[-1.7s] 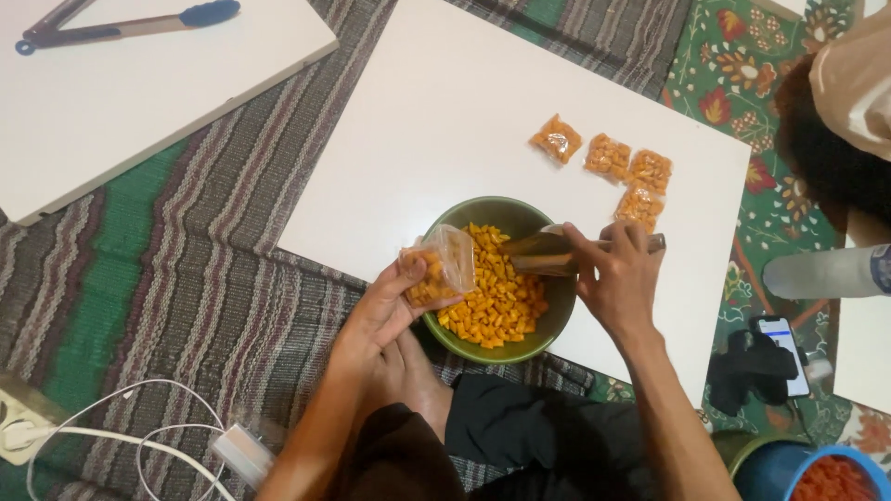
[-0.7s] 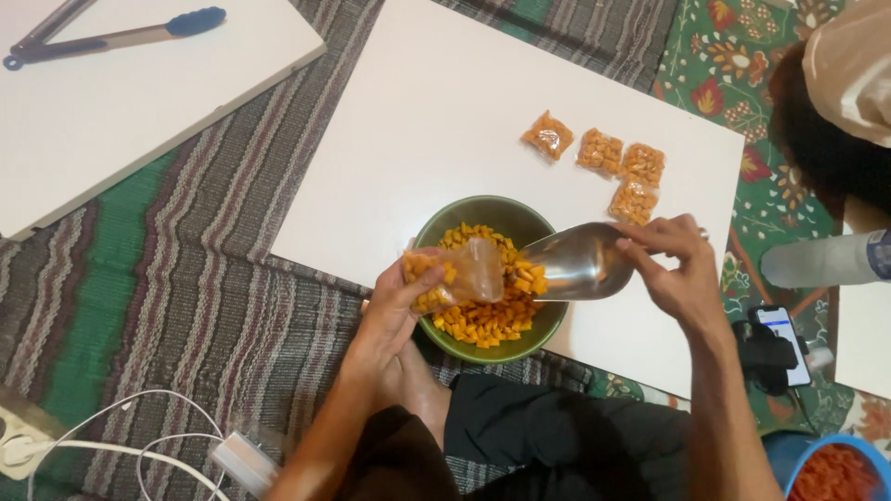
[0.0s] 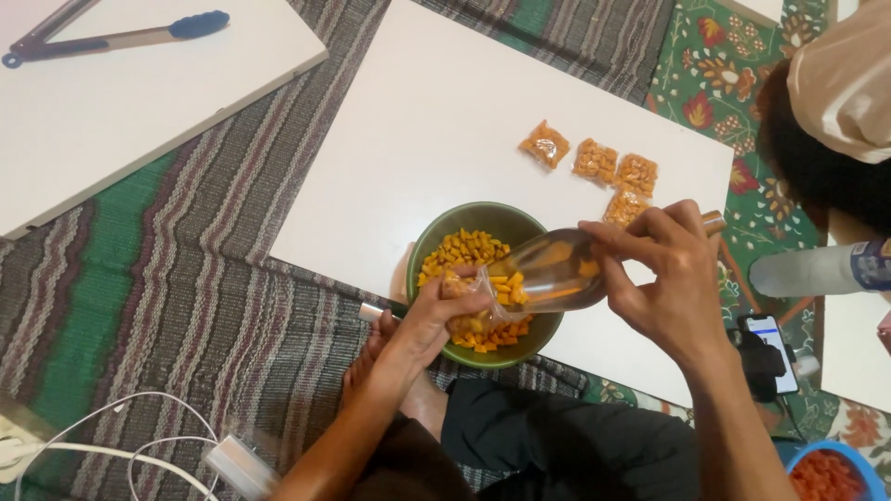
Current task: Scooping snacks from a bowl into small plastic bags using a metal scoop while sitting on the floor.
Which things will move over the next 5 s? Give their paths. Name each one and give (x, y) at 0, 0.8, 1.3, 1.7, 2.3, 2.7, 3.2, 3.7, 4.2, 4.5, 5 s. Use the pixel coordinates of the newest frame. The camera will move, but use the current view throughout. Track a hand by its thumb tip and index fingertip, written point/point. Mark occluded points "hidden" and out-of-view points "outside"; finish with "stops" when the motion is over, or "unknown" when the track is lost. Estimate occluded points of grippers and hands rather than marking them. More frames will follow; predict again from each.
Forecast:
metal scoop: (574, 264) (619, 262) (502, 269) stops
small clear plastic snack bag: (473, 296) (488, 304) (484, 294) (483, 295) (485, 290) (493, 294) (487, 291) (490, 294) (499, 298) stops
left hand: (482, 300)/(483, 267) (472, 318)/(485, 270) (472, 306)/(483, 264) (473, 310)/(482, 263) (478, 287)/(492, 249) (492, 295)/(490, 278) (484, 296)/(497, 279) (471, 284)/(495, 266) (475, 292)/(486, 273) (478, 278)/(493, 267) (498, 286)/(492, 277)
right hand: (598, 251)/(586, 227) (656, 256)/(657, 229) (513, 318)/(540, 259) (509, 307)/(501, 290) (511, 287)/(508, 284) (495, 294)/(502, 284) (513, 303)/(511, 287) (541, 310)/(508, 286) (500, 323)/(522, 257) (496, 309)/(510, 281) (495, 311)/(503, 283)

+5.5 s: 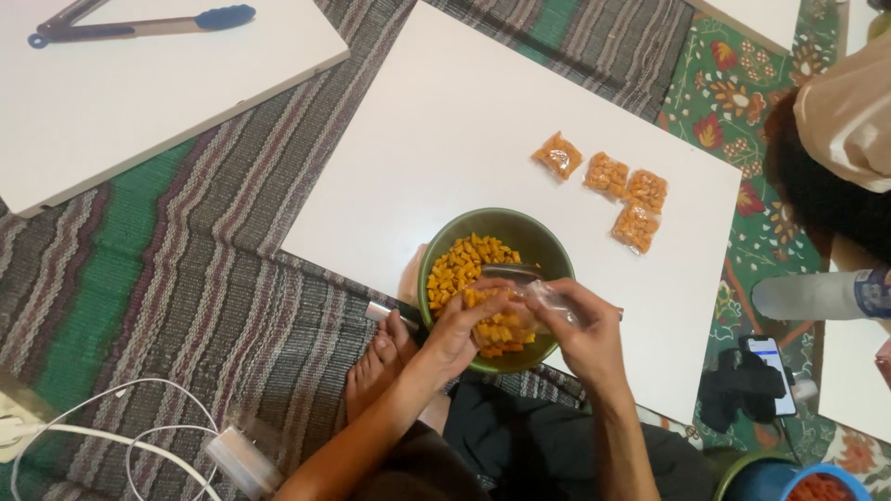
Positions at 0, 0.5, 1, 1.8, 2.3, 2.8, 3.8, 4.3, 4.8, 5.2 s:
metal scoop: (523, 277) (523, 277) (523, 277) (523, 277) (526, 294) (509, 298) (654, 292) (678, 282) (515, 295) (533, 303)
small clear plastic snack bag: (512, 313) (516, 320) (519, 320) (512, 316) (449, 281) (450, 285) (491, 296) (489, 292) (458, 288) (451, 284)
left hand: (508, 294)/(511, 281) (515, 307)/(510, 295) (505, 293)/(510, 288) (483, 289)/(497, 289) (409, 257)/(431, 256) (414, 256)/(435, 258) (452, 285)/(459, 273) (454, 286)/(469, 271) (429, 282)/(438, 256) (424, 281)/(434, 258)
right hand: (525, 310)/(530, 291) (548, 307)/(551, 289) (592, 297)/(598, 265) (553, 345)/(552, 312) (549, 308)/(554, 281) (528, 304)/(521, 283) (704, 286)/(720, 260) (741, 304)/(758, 250) (534, 291)/(530, 277) (557, 290)/(551, 278)

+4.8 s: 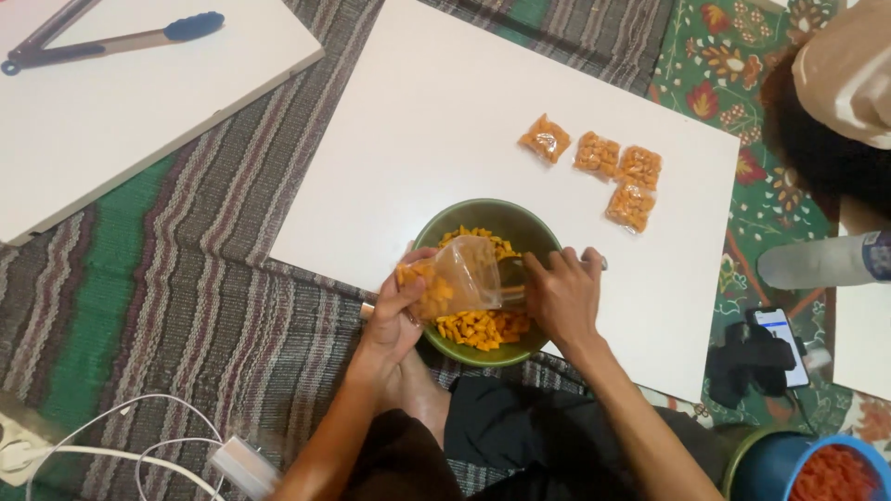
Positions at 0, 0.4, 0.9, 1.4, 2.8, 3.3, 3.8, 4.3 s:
metal scoop: (512, 281) (532, 288) (648, 249) (626, 255) (540, 301) stops
small clear plastic snack bag: (452, 278) (446, 275) (471, 281) (485, 282) (494, 268) (486, 260) (465, 254) (475, 265)
left hand: (422, 276)/(431, 249) (417, 274)/(427, 251) (441, 285)/(444, 259) (457, 290)/(464, 265) (476, 289)/(470, 269) (477, 285)/(473, 263) (475, 301)/(461, 269) (490, 315)/(474, 276)
right hand: (532, 276)/(527, 262) (554, 272)/(549, 261) (691, 236)/(695, 215) (680, 216)/(678, 204) (484, 282)/(488, 244) (486, 299)/(498, 294) (474, 308)/(490, 279) (482, 282)/(483, 282)

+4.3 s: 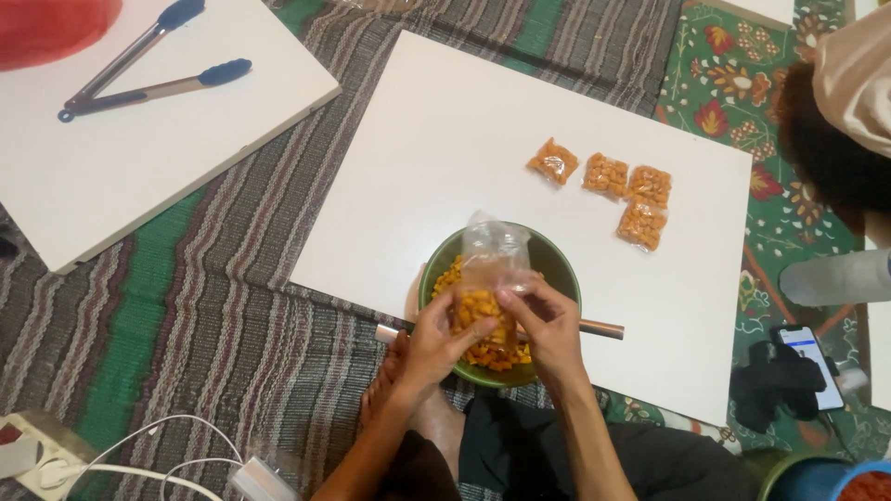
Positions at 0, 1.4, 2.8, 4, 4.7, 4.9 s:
small clear plastic snack bag: (490, 278) (485, 275) (481, 321) (500, 309) stops
left hand: (507, 327)/(490, 289) (485, 301)/(483, 301) (469, 300)/(478, 268) (504, 318)/(489, 281) (499, 308)/(489, 292) (507, 304)/(495, 281)
right hand: (497, 295)/(498, 294) (511, 292)/(555, 226) (463, 390)/(484, 287) (496, 333)/(508, 298) (497, 343)/(510, 308) (499, 331)/(513, 294)

